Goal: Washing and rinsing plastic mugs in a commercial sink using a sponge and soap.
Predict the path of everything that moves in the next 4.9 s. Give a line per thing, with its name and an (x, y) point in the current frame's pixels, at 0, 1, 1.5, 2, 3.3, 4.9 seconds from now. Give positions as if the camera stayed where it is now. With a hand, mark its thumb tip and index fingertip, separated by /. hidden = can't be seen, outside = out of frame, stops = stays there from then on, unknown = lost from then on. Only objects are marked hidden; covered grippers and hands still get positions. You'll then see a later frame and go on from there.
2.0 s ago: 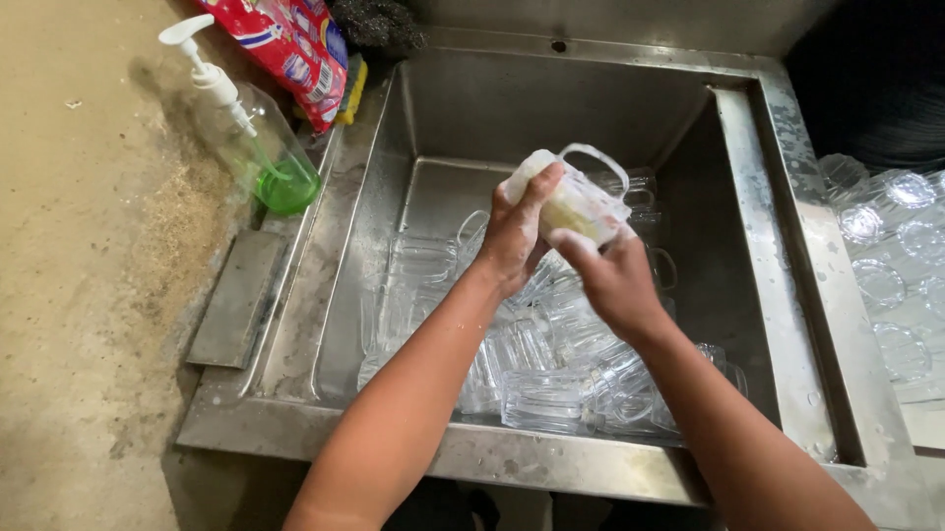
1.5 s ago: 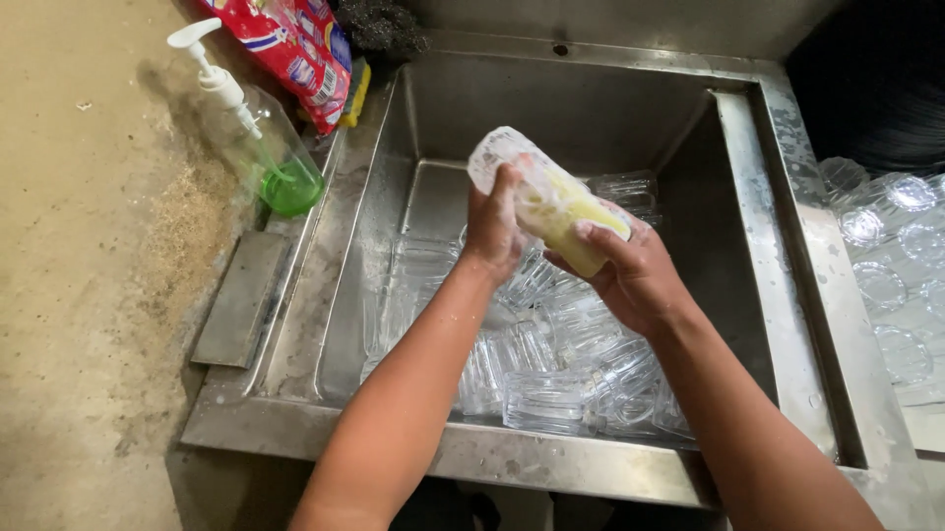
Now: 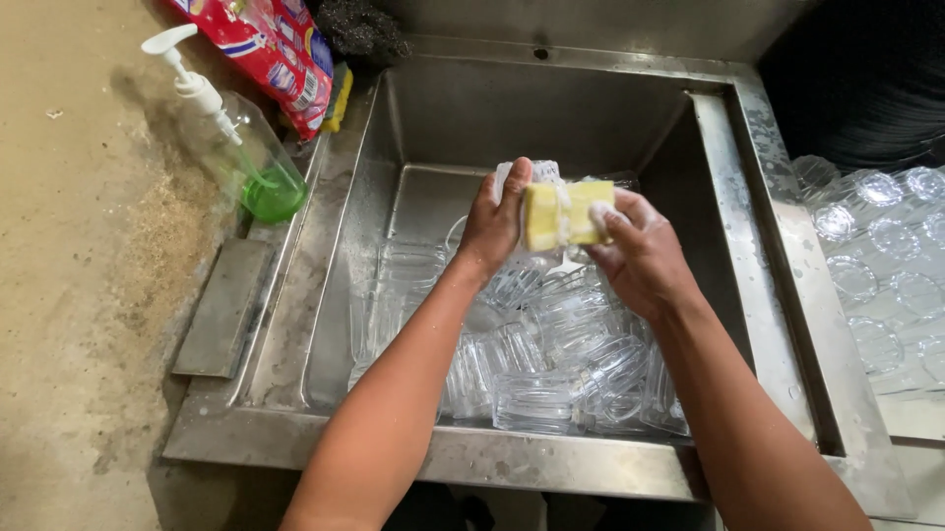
clear plastic mug with handle: (529, 211) (535, 211) (523, 218) (533, 236) (552, 222) (508, 203)
yellow sponge: (569, 214) (597, 203) (592, 212) (600, 186) (608, 195) (772, 229)
left hand: (525, 159)/(521, 172) (533, 158)/(533, 174) (514, 150)/(520, 187) (544, 168)/(548, 205) (554, 258)/(550, 187) (514, 158)/(483, 175)
right hand: (595, 209)/(599, 189) (627, 197)/(628, 178) (614, 238)/(617, 187) (617, 224)/(612, 180) (624, 219)/(620, 179) unknown

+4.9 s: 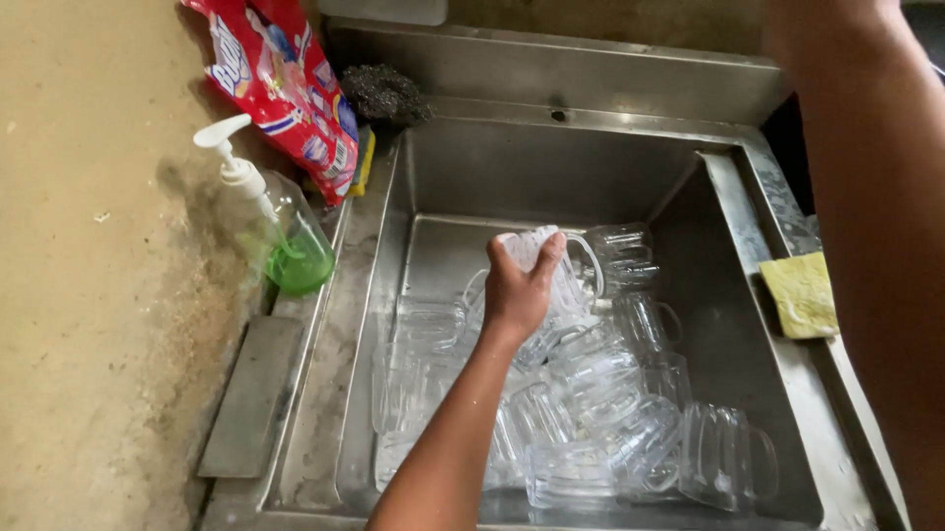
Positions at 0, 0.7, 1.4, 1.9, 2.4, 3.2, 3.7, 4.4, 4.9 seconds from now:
clear plastic mug with handle: (546, 276) (546, 271) (540, 268) (535, 271) (522, 208) (532, 214) (542, 222) (521, 204) (531, 205)
left hand: (557, 235)/(514, 244) (569, 232)/(517, 234) (573, 234)/(513, 230) (561, 241)/(502, 232) (537, 175)/(503, 173) (534, 155)/(536, 171) (556, 193)/(538, 185) (518, 167)/(501, 173) (523, 192)/(513, 213)

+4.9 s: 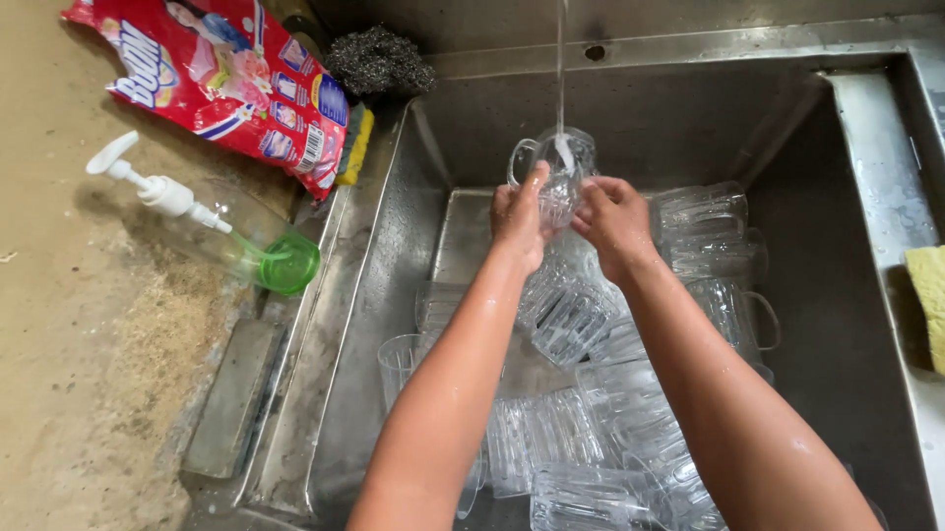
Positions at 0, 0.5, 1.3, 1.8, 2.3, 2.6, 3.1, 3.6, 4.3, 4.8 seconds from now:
clear plastic mug with handle: (561, 177) (570, 169) (572, 168) (578, 165) (577, 155) (568, 168) (576, 179) (599, 162) (585, 158) (576, 162)
left hand: (544, 163)/(540, 188) (584, 202)/(569, 192) (549, 158)/(550, 163) (581, 149)/(546, 152) (554, 140)/(554, 152) (568, 138)/(544, 139) (534, 133)/(547, 152) (553, 114)/(578, 127) (541, 107)/(577, 120) (560, 108)/(557, 152)
right hand: (584, 178)/(594, 176) (550, 169)/(563, 170) (558, 156)/(611, 148) (605, 147)/(599, 158) (607, 160)/(578, 187) (615, 166)/(560, 205) (603, 163)/(575, 198) (600, 150)/(620, 139) (629, 142)/(599, 163) (593, 171)/(590, 168)

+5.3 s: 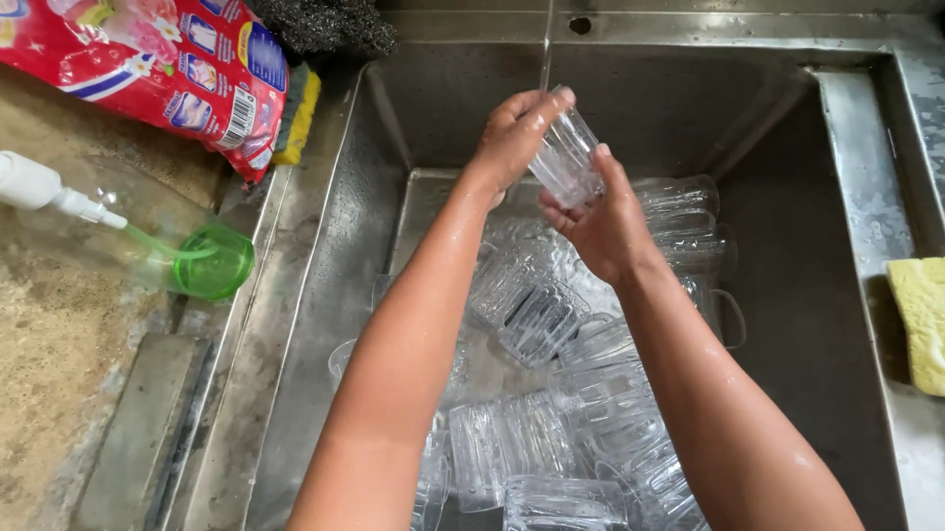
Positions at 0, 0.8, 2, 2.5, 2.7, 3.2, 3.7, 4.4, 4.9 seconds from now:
clear plastic mug with handle: (561, 152) (488, 180) (570, 175) (617, 171) (630, 168) (646, 200) (636, 226) (628, 241) (608, 260)
left hand: (565, 92)/(555, 109) (452, 132)/(464, 166) (520, 45)/(528, 55) unknown
right hand: (612, 144)/(567, 153) (532, 92)/(519, 121) (573, 199)/(616, 131) (607, 200)/(659, 131) (616, 197)/(675, 129) (618, 203)/(681, 146) (607, 255)/(658, 181) (608, 274)/(624, 189) (587, 280)/(639, 211)

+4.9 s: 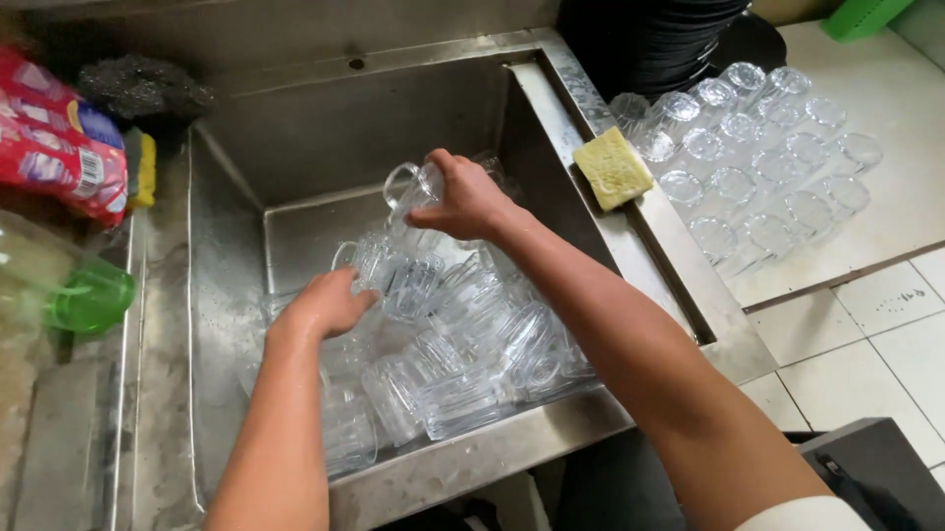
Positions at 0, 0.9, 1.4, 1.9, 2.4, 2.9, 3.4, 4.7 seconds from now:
clear plastic mug with handle: (421, 204) (396, 214) (416, 232) (863, 82) (914, 209) (871, 204) stops
left hand: (371, 295)/(353, 281) (394, 297)/(336, 225) (419, 292)/(409, 229) (390, 286)/(370, 260) (384, 298)/(364, 288) (376, 301)/(353, 291) (375, 305)/(353, 299) (360, 308)/(341, 305)
right hand: (411, 220)/(427, 167) (384, 204)/(417, 170) (436, 254)/(388, 164) (879, 46)/outside (908, 178)/outside (871, 179)/(912, 185) (877, 163)/(914, 177) (930, 125)/(933, 164)

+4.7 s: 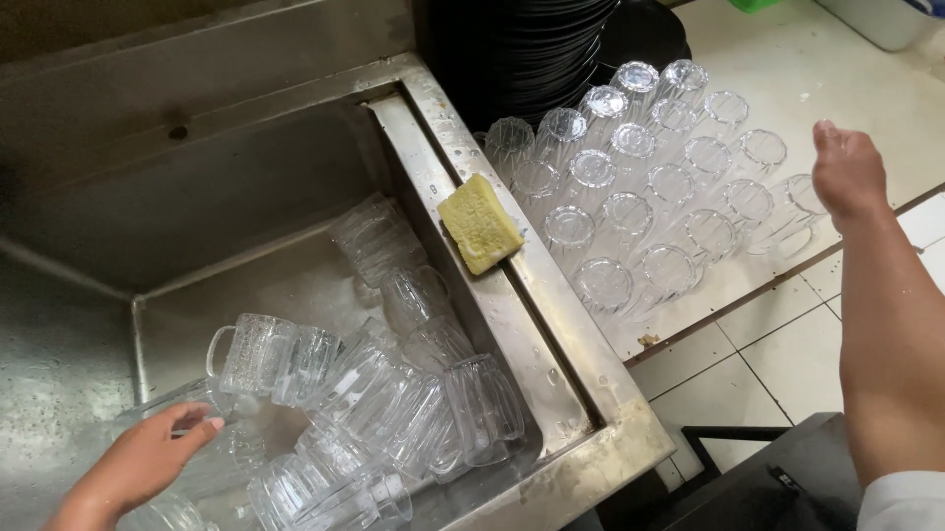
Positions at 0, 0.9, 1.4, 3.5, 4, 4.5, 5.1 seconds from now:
yellow sponge: (480, 224) (480, 224) (480, 224) (480, 224) (480, 224) (480, 224) (337, 243)
clear plastic mug with handle: (365, 226) (365, 226) (365, 226) (365, 218) (336, 221) (242, 255) (156, 356)
left hand: (220, 419)/(208, 410) (220, 418)/(212, 406) (221, 418)/(210, 407) (354, 262)/(355, 209) (349, 263)/(318, 229) (261, 244)/(223, 238) (124, 334)/(155, 336)
right hand: (827, 119)/(834, 164) (829, 154)/(802, 174) (840, 170)/(873, 181) unknown

